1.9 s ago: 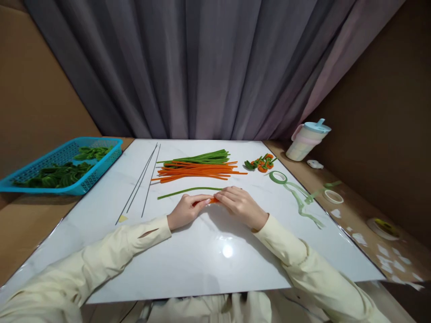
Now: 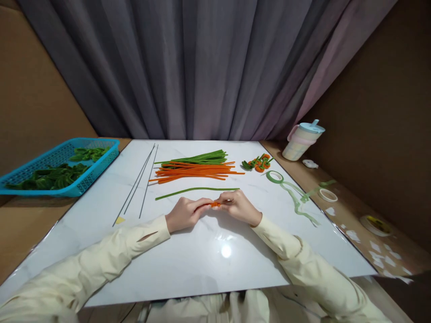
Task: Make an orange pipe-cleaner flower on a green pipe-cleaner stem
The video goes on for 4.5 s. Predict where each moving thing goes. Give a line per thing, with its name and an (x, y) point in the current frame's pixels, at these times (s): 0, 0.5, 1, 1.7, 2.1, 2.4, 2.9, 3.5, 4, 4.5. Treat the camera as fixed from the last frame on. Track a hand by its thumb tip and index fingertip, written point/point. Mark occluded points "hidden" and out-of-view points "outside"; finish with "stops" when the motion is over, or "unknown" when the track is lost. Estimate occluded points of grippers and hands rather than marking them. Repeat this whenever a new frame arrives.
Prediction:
orange pipe cleaner: (215, 205) (210, 203) (213, 204) (215, 205) (217, 210) (216, 206) (214, 201) (215, 204) (212, 194) (215, 195)
left hand: (208, 206)/(213, 203) (207, 204)/(211, 201) (207, 207)/(211, 203) (208, 208)/(213, 204) (206, 214)/(215, 208) (211, 211)/(212, 203) (207, 204)/(210, 202) (207, 209)/(210, 206) (209, 202)/(205, 186) (202, 195)/(202, 198)
right hand: (212, 205)/(216, 209) (213, 201)/(213, 206) (214, 198)/(218, 207) (216, 198)/(212, 194) (215, 203)/(218, 197) (217, 200)/(221, 194) (217, 196)/(220, 202) (214, 206)/(222, 207) (222, 196)/(229, 199) (223, 198)/(224, 199)

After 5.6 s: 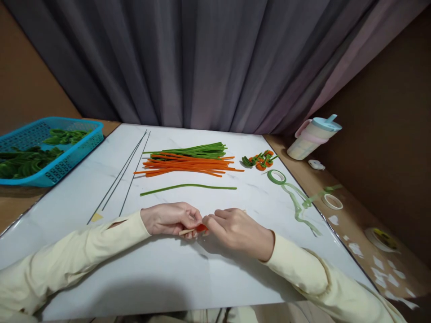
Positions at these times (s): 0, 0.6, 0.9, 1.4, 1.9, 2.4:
orange pipe cleaner: (200, 229) (208, 221) (210, 216) (209, 214) stops
left hand: (202, 229)/(198, 226) (206, 223)/(207, 224) (208, 217)/(207, 226) (204, 218)/(209, 214) (202, 217)/(202, 218) (192, 212)/(199, 221)
right hand: (209, 224)/(207, 227) (211, 219)/(207, 218) (213, 217)/(214, 217) (215, 219)/(212, 224) (214, 213)/(212, 219) (215, 215)/(205, 204)

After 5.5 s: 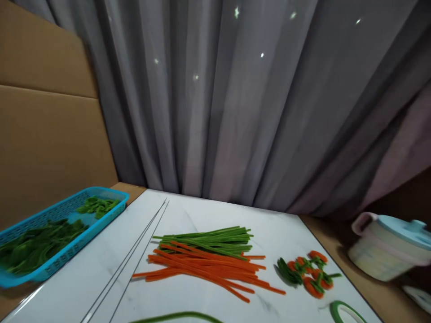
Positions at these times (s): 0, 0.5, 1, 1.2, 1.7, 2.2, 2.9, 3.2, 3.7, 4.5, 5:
orange pipe cleaner: hidden hidden outside outside (233, 320) (234, 318) (235, 317) (235, 319) (235, 321) outside outside
thin wooden stick: hidden hidden hidden hidden hidden (215, 304) (217, 305) (217, 307) (217, 315) hidden hidden

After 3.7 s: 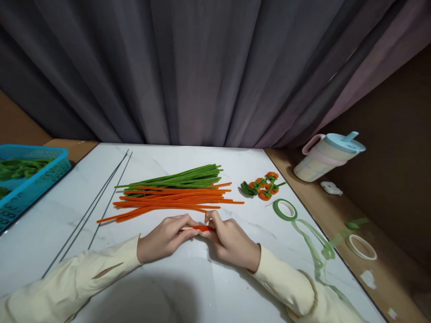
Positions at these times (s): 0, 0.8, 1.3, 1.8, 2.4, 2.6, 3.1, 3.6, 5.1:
orange pipe cleaner: (203, 228) (205, 229) (204, 229) (202, 228) (201, 228) (201, 228) (201, 233) (202, 235) (206, 247)
left hand: (196, 230)/(196, 232) (195, 240)/(204, 234) (196, 237)/(200, 234) (191, 227)/(198, 229) (188, 228)/(198, 231) (187, 229)/(199, 230) (184, 232)/(200, 235) (184, 234)/(201, 235) (195, 250)/(198, 253)
right hand: (207, 234)/(206, 228) (205, 231)/(207, 226) (204, 231)/(207, 225) (202, 231)/(204, 222) (197, 231)/(207, 238) (196, 231)/(207, 235) (197, 240)/(212, 248) (197, 240)/(212, 245) (194, 260)/(219, 253)

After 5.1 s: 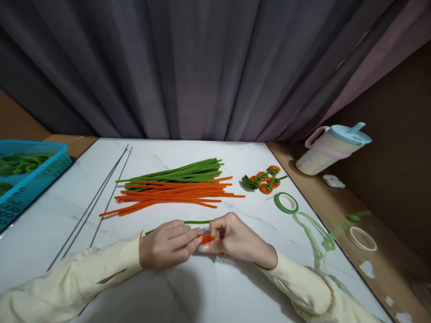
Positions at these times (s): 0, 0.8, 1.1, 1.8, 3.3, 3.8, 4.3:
orange pipe cleaner: (207, 239) (205, 229) (204, 230) (201, 230) (190, 236) (193, 236) (198, 232)
left hand: (196, 242)/(199, 244) (191, 228)/(203, 229) (195, 230)/(200, 239) (191, 229)/(196, 241) unknown
right hand: (195, 251)/(220, 244) (197, 232)/(226, 235) (200, 235)/(219, 239) (202, 234)/(205, 243) (189, 242)/(196, 235) (193, 240)/(198, 235) (192, 238)/(200, 230)

